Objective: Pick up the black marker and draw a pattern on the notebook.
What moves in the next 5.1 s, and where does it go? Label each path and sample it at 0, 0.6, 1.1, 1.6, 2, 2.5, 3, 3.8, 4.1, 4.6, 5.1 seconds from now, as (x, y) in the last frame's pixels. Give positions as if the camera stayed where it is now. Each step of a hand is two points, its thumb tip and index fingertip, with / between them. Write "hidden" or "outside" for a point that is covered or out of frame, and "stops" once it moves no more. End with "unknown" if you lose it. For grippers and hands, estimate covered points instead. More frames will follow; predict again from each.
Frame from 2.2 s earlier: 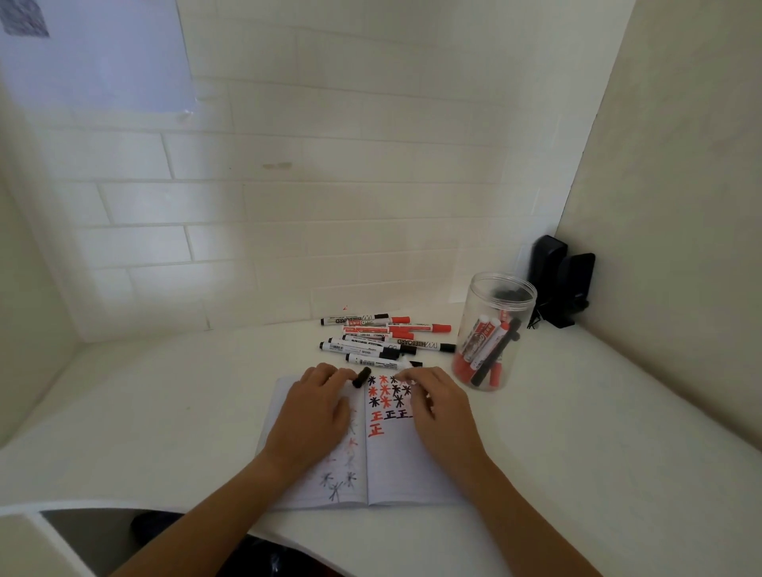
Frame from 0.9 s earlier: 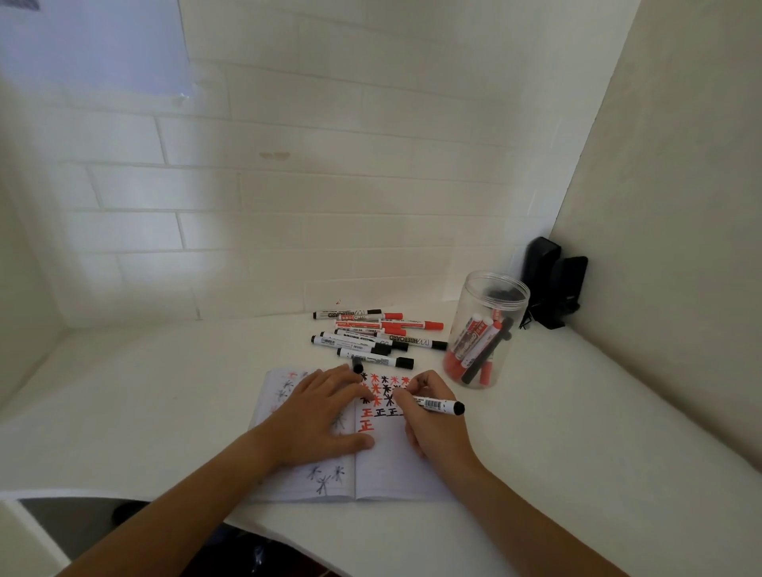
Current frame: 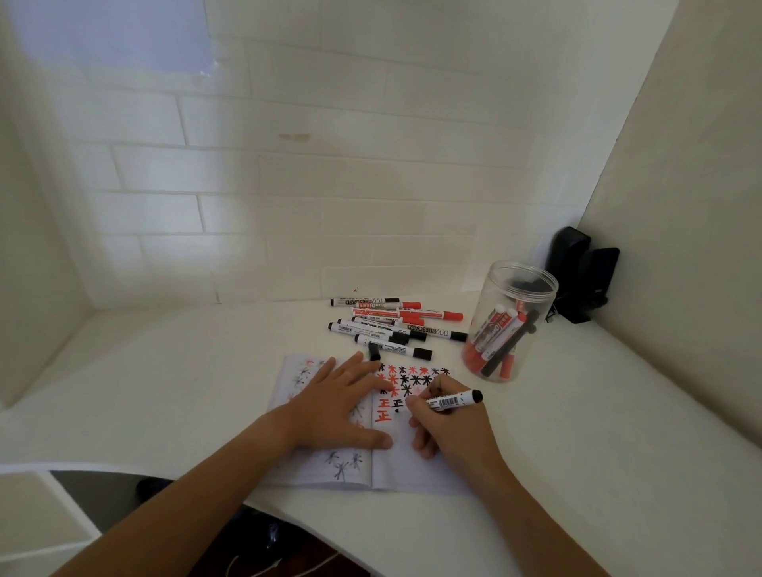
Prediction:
black whiteboard marker: (448, 401) (450, 400) (449, 401) (451, 402) (448, 403) (452, 401) (461, 394) (453, 391) (453, 395) (449, 396) (427, 397)
black marker cap: (374, 352) (374, 352) (374, 352) (374, 352) (374, 352) (374, 352) (374, 352) (375, 363) (381, 379) (380, 377) (380, 388)
left hand: (389, 440)/(393, 379) (389, 439)/(394, 379) (390, 439)/(393, 380) (390, 439)/(394, 379) (390, 438)/(393, 380) (390, 438)/(393, 379) (390, 394)/(384, 369) (363, 369)/(375, 361) (367, 379)/(383, 366) (367, 377)/(383, 369) (386, 396)/(394, 382)
right hand: (412, 398)/(422, 406) (416, 394)/(427, 406) (416, 402)/(426, 410) (415, 398)/(425, 408) (414, 404)/(423, 410) (420, 405)/(429, 412) (423, 390)/(436, 403) (418, 379)/(425, 381) (428, 379)/(422, 379) (423, 381)/(419, 383) (405, 388)/(418, 391)

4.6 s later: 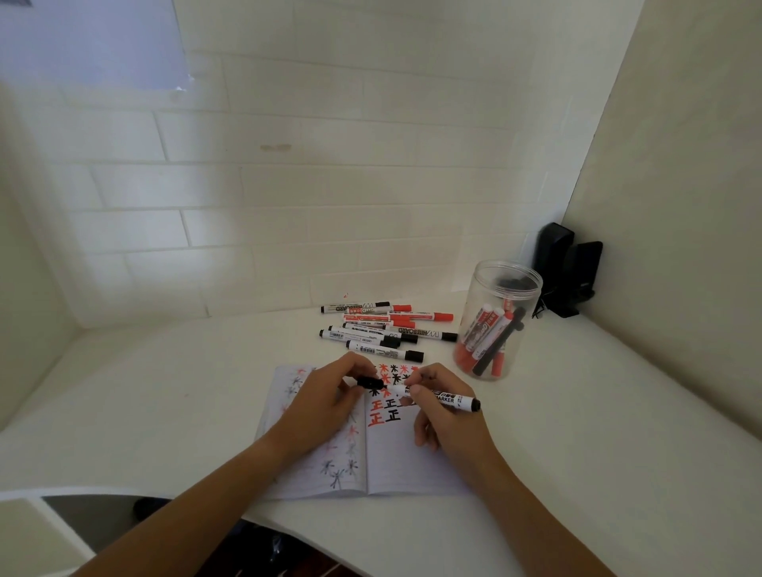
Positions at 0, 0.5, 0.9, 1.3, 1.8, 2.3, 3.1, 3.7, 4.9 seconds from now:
black whiteboard marker: (441, 397) (418, 400) (400, 399) (403, 405) (394, 408) (404, 412) (407, 364) (401, 369) (385, 387)
black marker cap: (370, 383) (369, 394) (366, 387) (367, 394) (370, 400) (370, 404) (371, 379) (365, 381) (364, 381)
left hand: (359, 383)/(374, 374) (378, 401)/(385, 387) (374, 390)/(377, 380) (377, 391)/(376, 390) (374, 397)/(376, 398) (375, 400)/(377, 399) (372, 378)/(372, 391) (363, 372)/(358, 397) (368, 375)/(372, 376)
right hand: (414, 384)/(410, 387) (396, 393)/(409, 395) (412, 395)/(401, 388) (394, 410)/(399, 402) (396, 399)/(402, 411) (388, 412)/(396, 414) (421, 344)/(424, 353) (411, 354)/(416, 358) (388, 384)/(380, 397)

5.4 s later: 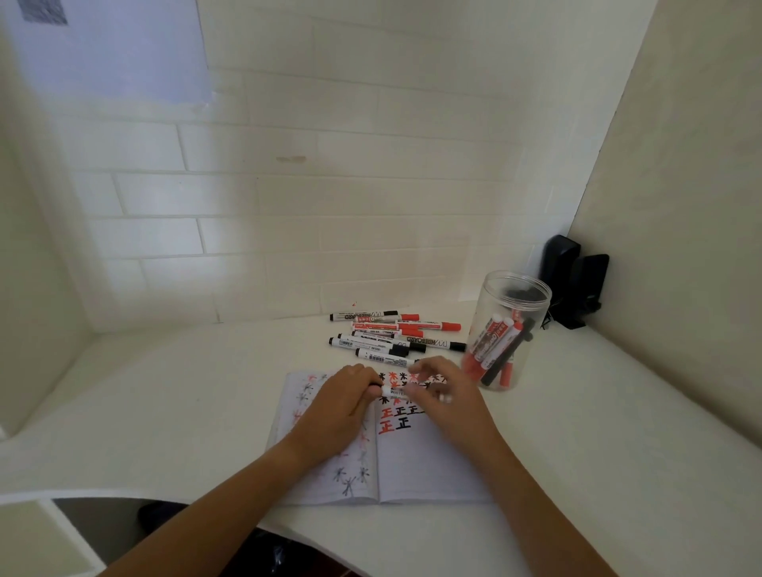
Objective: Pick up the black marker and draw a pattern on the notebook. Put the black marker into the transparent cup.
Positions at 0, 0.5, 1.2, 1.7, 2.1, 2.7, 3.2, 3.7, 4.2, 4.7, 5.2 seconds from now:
black whiteboard marker: (404, 391) (517, 274) (498, 300) hidden hidden hidden hidden hidden hidden hidden hidden
black whiteboard marker: (388, 358) (388, 358) (388, 358) (388, 358) (386, 359) (416, 376) (397, 391) (392, 393) (432, 363) (452, 385) (452, 396)
black marker cap: (376, 387) (474, 289) (484, 317) hidden hidden hidden hidden hidden hidden hidden hidden
black marker cap: (423, 365) (423, 365) (423, 365) (423, 365) (406, 372) (376, 383) (380, 388) (385, 389) hidden hidden hidden
left hand: (380, 381)/(380, 390) (386, 399)/(384, 368) (383, 400)/(384, 370) (382, 397)/(385, 372) (380, 396)/(383, 371) (380, 388)/(377, 385) (382, 385)/(381, 388) (386, 392)/(390, 401) (370, 385)/(374, 379) (395, 413)/(401, 381) (399, 424)/(400, 378)
right hand: (407, 384)/(410, 377) (547, 260)/(563, 248) (521, 253)/(515, 263) (456, 287)/(455, 283) (414, 367)/(411, 353) (403, 372)/(401, 372) (395, 397)/(398, 385) (387, 405)/(389, 393) (431, 371)/(421, 346) (426, 372)/(429, 372) (425, 386)/(425, 379)

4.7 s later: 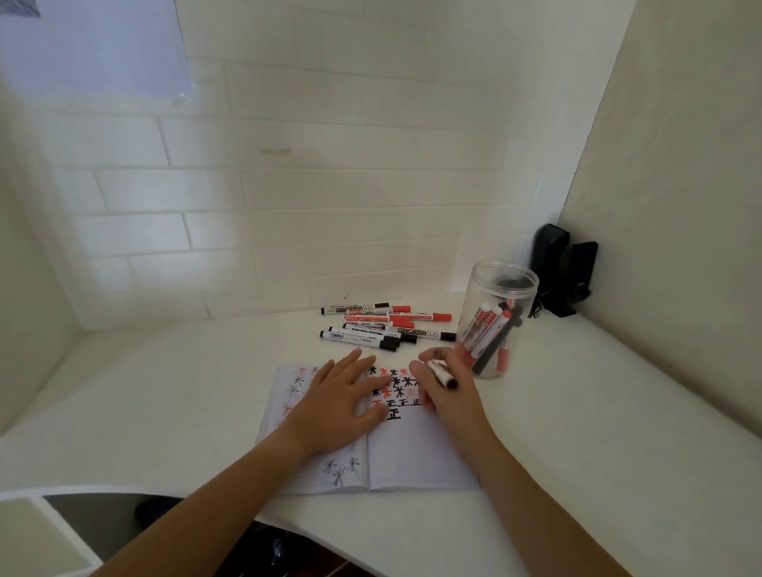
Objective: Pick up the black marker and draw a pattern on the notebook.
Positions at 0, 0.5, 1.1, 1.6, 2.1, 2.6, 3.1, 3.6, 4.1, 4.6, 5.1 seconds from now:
black whiteboard marker: (441, 374) (440, 384) (451, 389) (450, 389) (451, 391) (454, 390) (450, 391) (455, 389) (466, 384) (441, 388) (412, 398)
black marker cap: hidden hidden hidden hidden hidden hidden hidden hidden (354, 380) (361, 385) (368, 392)
left hand: (386, 403)/(392, 372) (389, 414)/(390, 368) (391, 427)/(390, 369) (390, 426)/(389, 370) (391, 426)/(390, 370) (391, 426)/(389, 370) (391, 425)/(390, 370) (384, 398)/(389, 356) (354, 385)/(372, 346) (359, 386)/(373, 377) (370, 394)/(381, 384)
right hand: (415, 362)/(418, 361) (415, 376)/(415, 369) (418, 394)/(426, 403) (420, 394)/(427, 404) (420, 400)/(429, 408) (423, 395)/(429, 406) (419, 401)/(425, 409) (424, 399)/(433, 408) (429, 383)/(436, 390) (419, 380)/(412, 379) (395, 398)/(403, 392)

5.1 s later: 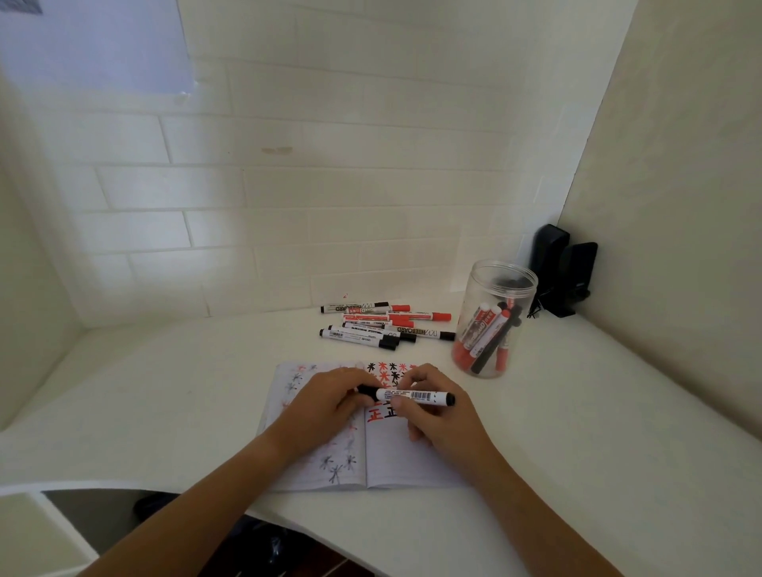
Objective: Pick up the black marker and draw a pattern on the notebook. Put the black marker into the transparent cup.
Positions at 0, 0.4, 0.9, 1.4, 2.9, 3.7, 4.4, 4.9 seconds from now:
black whiteboard marker: (411, 396) (402, 397) (399, 395) (400, 372) hidden hidden hidden hidden
black whiteboard marker: (358, 339) (358, 339) (358, 339) (358, 339) (352, 338) (399, 361) (379, 391) (378, 392)
black marker cap: (367, 390) (360, 386) (362, 383) (363, 368) hidden hidden hidden hidden
black marker cap: (387, 344) (387, 344) (387, 344) (387, 344) hidden (359, 370) (372, 387) (373, 390)
left hand: (369, 392)/(380, 383) (366, 388)/(374, 378) (370, 379)/(369, 378) (371, 376)/(370, 348) (372, 389)/(371, 358) (359, 370)/(360, 372) (375, 382)/(373, 387) (369, 381)/(371, 392)
right hand: (394, 396)/(402, 391) (404, 399)/(399, 389) (391, 399)/(390, 387) (413, 374)/(417, 360) (373, 338)/(372, 337) (405, 355)/(408, 357) (376, 396)/(375, 383) (376, 396)/(376, 383)

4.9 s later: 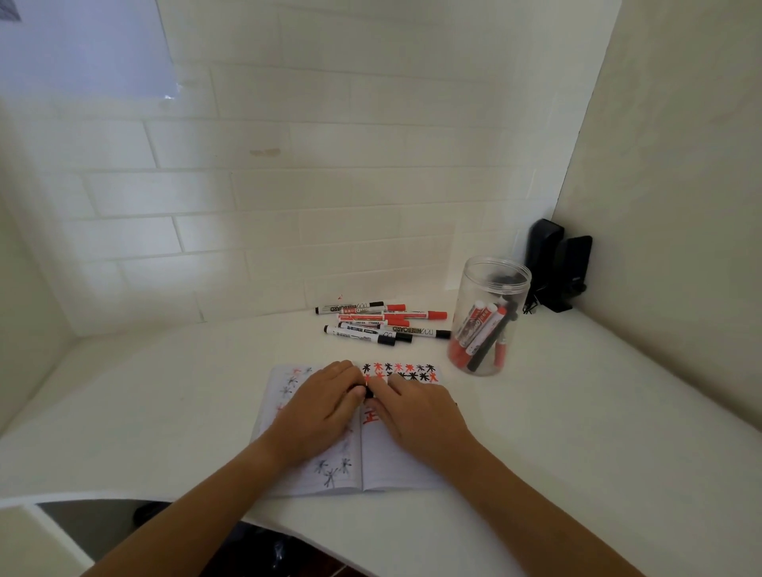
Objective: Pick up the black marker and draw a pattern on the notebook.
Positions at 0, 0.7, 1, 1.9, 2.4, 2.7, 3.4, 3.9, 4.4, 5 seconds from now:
black whiteboard marker: (373, 394) hidden hidden (403, 379) (405, 378) (408, 371) (453, 380) (449, 382) (469, 374) (458, 380)
black marker cap: (367, 391) hidden hidden (345, 371) (346, 348) stops
left hand: (363, 383)/(366, 393) (367, 388)/(366, 395) (368, 387)/(366, 396) (341, 371)/(343, 371) (341, 346)/(343, 338) (351, 356)/(346, 338) (368, 421)/(369, 373) (354, 408)/(363, 369) (375, 440)/(378, 382) (376, 442)/(378, 383)
right hand: (371, 398)/(371, 385) (367, 402)/(372, 392) (365, 400)/(373, 390) (395, 389)/(394, 361) (406, 382)/(398, 367) (410, 374)/(401, 353) (423, 366)/(416, 363) (415, 374)/(419, 370) (429, 383)/(438, 391) (420, 369)/(426, 379)

